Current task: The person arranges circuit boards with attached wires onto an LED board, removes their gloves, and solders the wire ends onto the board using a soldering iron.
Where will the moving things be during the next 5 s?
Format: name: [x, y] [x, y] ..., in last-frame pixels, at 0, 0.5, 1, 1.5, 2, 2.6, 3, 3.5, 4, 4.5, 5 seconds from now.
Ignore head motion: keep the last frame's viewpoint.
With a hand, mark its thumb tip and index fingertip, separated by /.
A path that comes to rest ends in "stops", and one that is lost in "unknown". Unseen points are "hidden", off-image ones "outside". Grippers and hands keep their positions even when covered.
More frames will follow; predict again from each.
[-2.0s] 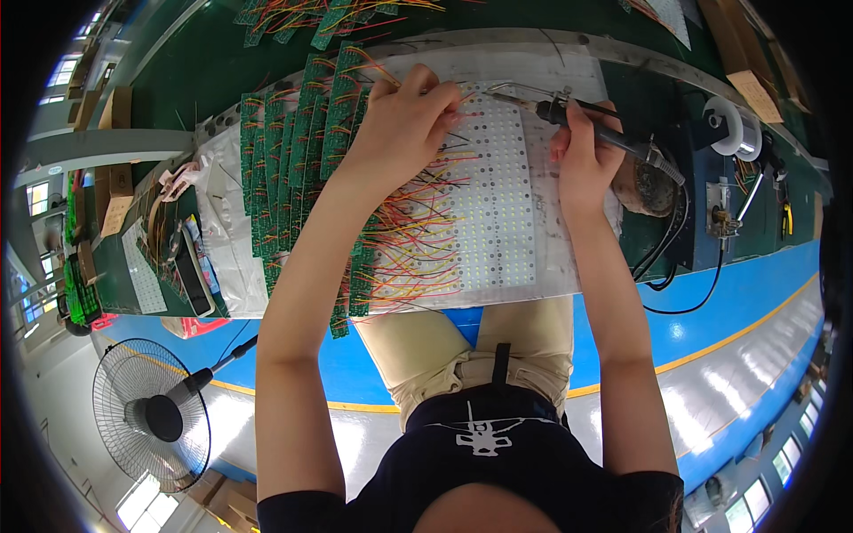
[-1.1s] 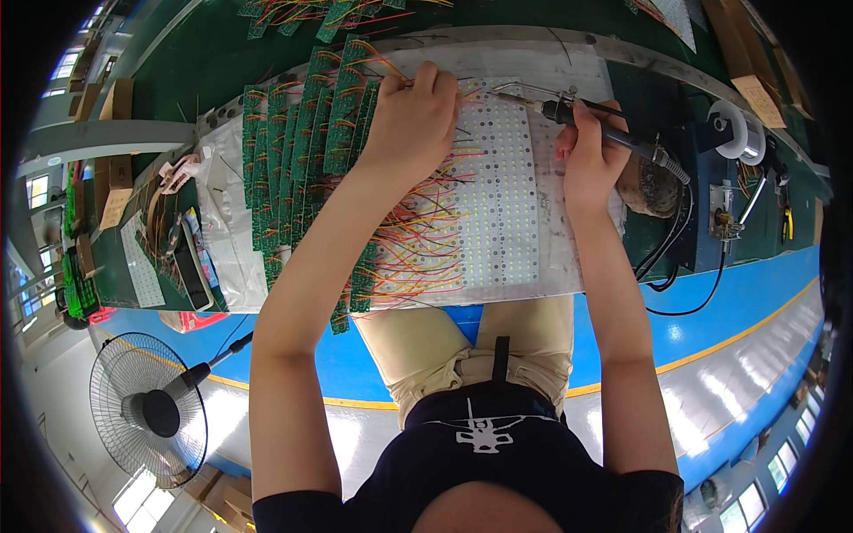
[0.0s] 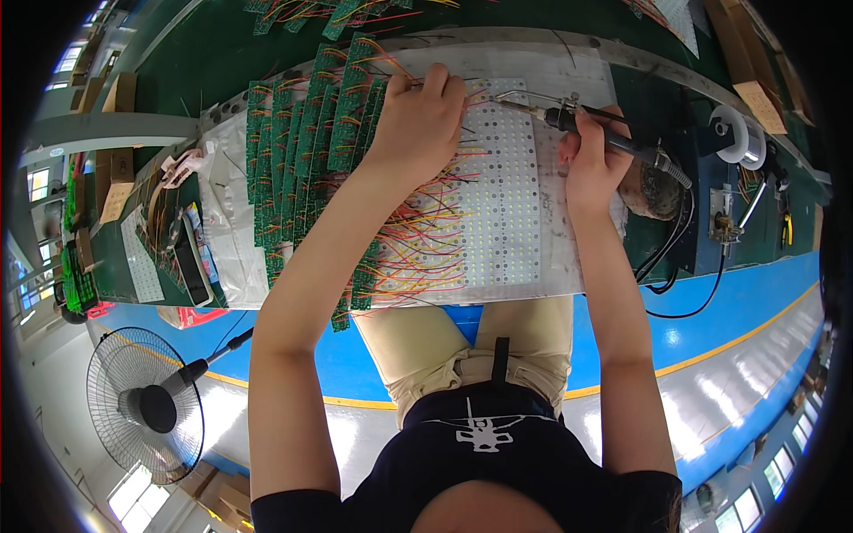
left hand: [452, 107]/[455, 96] [452, 109]/[455, 97] [450, 106]/[452, 93] [367, 150]/[371, 135] [365, 175]/[371, 157] [389, 148]/[384, 141] [439, 132]/[437, 125] [459, 122]/[455, 118] [461, 127]/[455, 123] [453, 120]/[450, 115] [442, 129]/[446, 119]

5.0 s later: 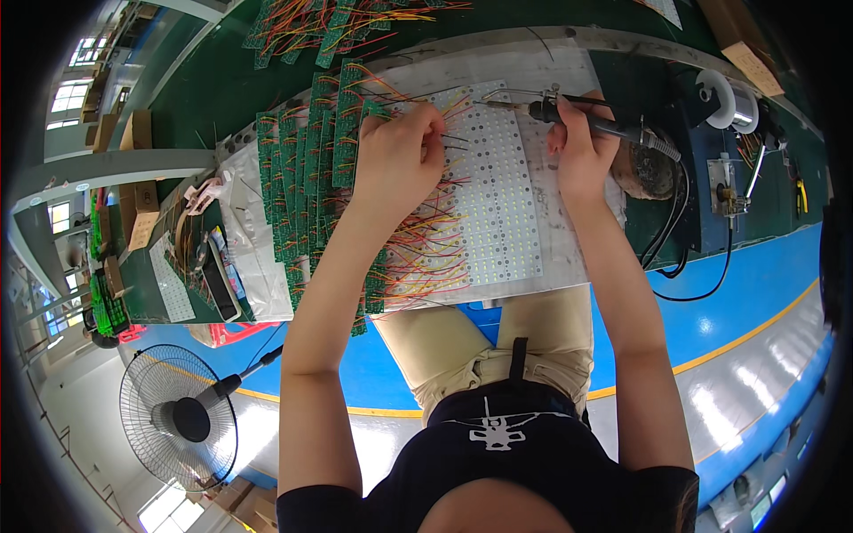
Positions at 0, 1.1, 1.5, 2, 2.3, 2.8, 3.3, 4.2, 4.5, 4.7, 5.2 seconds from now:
left hand: [433, 139]/[435, 129] [451, 123]/[442, 121] [452, 124]/[442, 122] [449, 127]/[444, 124] [451, 127]/[445, 123] [454, 125]/[446, 122] [459, 139]/[450, 123] [451, 132]/[452, 132] stops

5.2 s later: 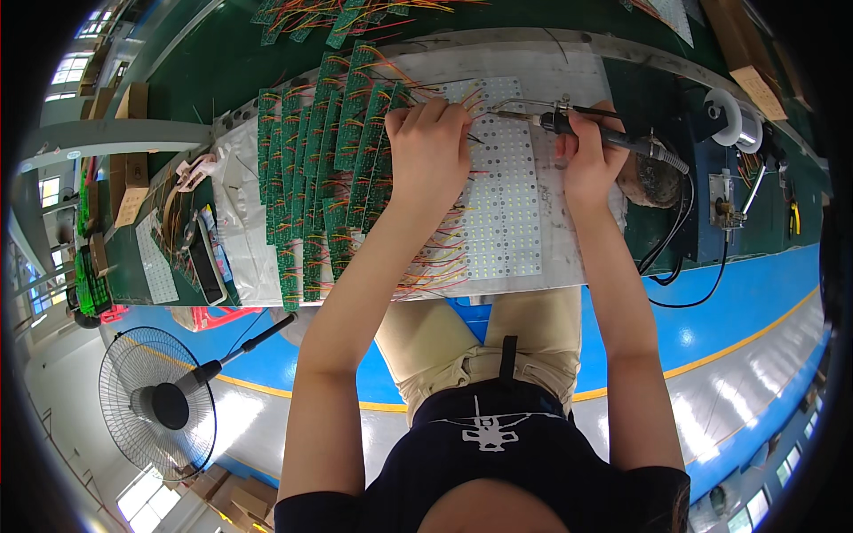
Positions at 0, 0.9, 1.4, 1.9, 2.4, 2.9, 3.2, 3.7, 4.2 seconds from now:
green circuit board strip with wires: [385, 149] [377, 150] [383, 141] [382, 126] [382, 124] stops
left hand: [462, 125]/[464, 123] [455, 126]/[446, 118] [383, 145]/[372, 153] [372, 113]/[364, 120] [374, 159]/[376, 145] [405, 158]/[401, 149] [450, 157]/[445, 148] [454, 141]/[451, 138] [458, 133]/[458, 131]

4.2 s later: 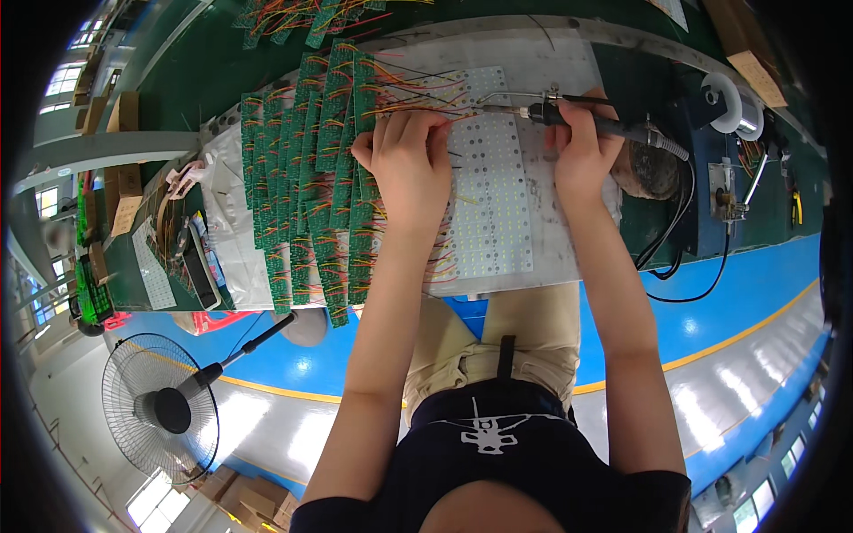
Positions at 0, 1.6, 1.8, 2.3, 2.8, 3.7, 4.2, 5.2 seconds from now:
soldering iron with solder feed tube: [577, 120] [578, 122] [580, 121] [585, 122] [587, 117] [600, 134] [589, 136] [587, 136]
left hand: [442, 128]/[441, 126] [442, 132]/[443, 130] [442, 131]/[443, 130] [445, 134]/[446, 125] [425, 138]/[433, 105] [446, 139]/[449, 136] stops
right hand: [565, 103]/[568, 114] [567, 108]/[568, 118] [567, 106]/[570, 119] [577, 103]/[581, 117] [577, 98]/[579, 111] [588, 115]/[590, 127] [569, 118]/[577, 130] [565, 119]/[574, 128]

